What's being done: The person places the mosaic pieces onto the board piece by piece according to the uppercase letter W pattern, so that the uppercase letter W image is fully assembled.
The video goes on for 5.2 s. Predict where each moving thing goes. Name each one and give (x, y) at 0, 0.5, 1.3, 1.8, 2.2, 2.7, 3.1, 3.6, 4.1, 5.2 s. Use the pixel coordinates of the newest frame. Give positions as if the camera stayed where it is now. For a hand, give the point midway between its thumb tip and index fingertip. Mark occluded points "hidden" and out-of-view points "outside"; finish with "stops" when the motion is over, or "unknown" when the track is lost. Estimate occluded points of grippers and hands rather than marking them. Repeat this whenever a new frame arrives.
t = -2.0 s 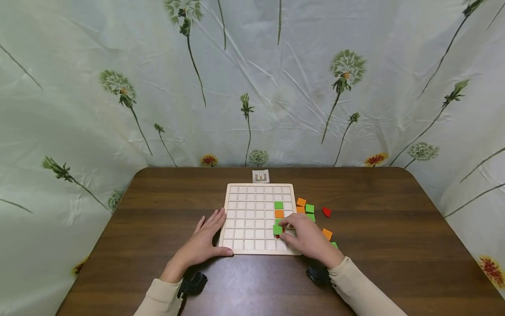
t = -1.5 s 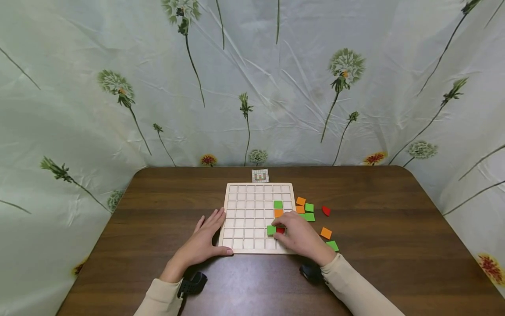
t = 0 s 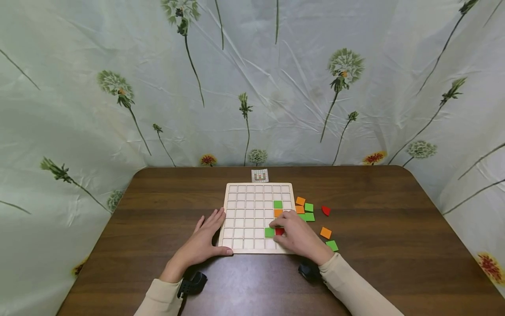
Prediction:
orange square tile: (326, 233) (325, 233) (325, 232) (325, 231) (325, 230) (324, 229) (323, 228) (309, 226) (289, 226) (265, 231)
right hand: (271, 234) (289, 233) (319, 236) (324, 236) (322, 232) (324, 231) (324, 231) (309, 228) (290, 229) (265, 233)

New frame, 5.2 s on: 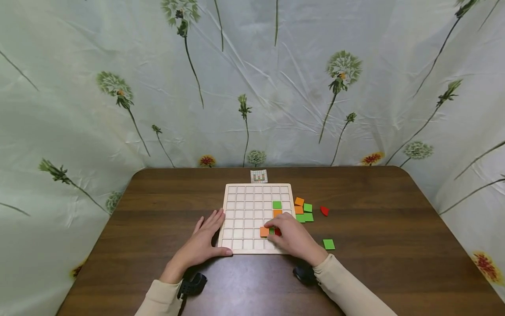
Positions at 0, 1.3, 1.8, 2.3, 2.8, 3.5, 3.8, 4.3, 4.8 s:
green square tile: (329, 244) (329, 244) (329, 244) hidden hidden (329, 244) (329, 244) (328, 241) (319, 234)
right hand: (264, 233) (259, 234) (267, 233) (284, 230) (307, 231) (326, 241) (327, 244) (327, 243) (318, 236)

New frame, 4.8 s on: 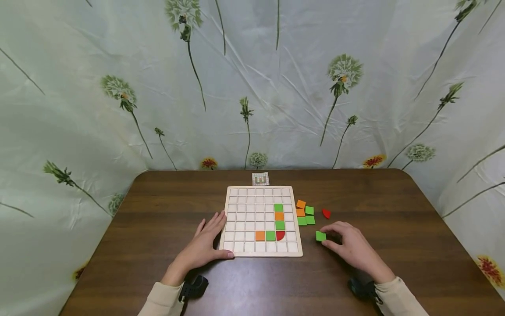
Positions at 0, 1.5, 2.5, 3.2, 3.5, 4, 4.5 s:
green square tile: (320, 236) (278, 229) (263, 225) stops
right hand: (320, 239) (276, 232) (260, 226) (258, 226) (257, 227) (257, 227) (273, 223)

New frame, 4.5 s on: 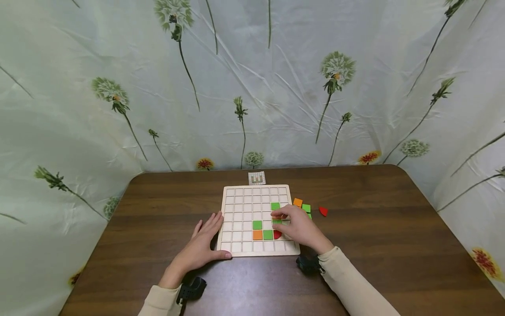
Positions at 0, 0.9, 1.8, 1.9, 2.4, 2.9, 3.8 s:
right hand: (270, 222) (299, 209) (296, 201) (296, 201) (297, 201) (296, 201) (287, 203)

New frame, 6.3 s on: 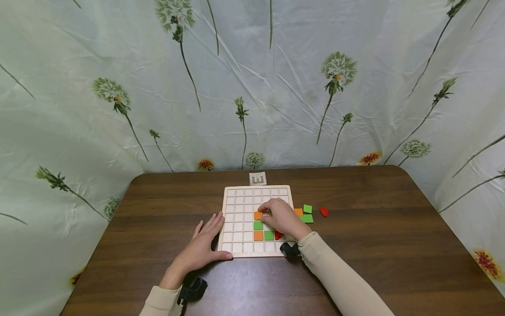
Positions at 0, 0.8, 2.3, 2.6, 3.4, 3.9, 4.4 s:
green square tile: (309, 219) (309, 219) (309, 219) (308, 219) (309, 219) (307, 217) (296, 219)
right hand: (257, 216) (260, 215) (303, 219) (306, 219) (309, 221) (307, 220) (295, 222)

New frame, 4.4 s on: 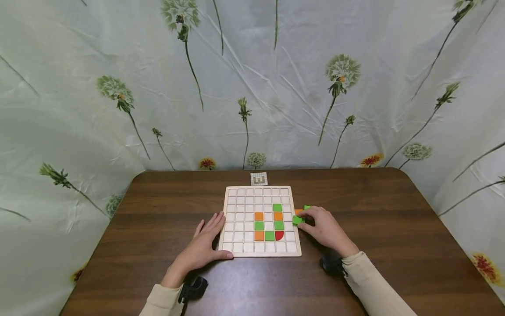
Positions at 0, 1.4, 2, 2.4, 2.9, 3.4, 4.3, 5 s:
green square tile: (297, 219) (258, 229) (250, 234) stops
right hand: (296, 222) (256, 232) (248, 236) (247, 237) (248, 237) (261, 229) (306, 216) (324, 216)

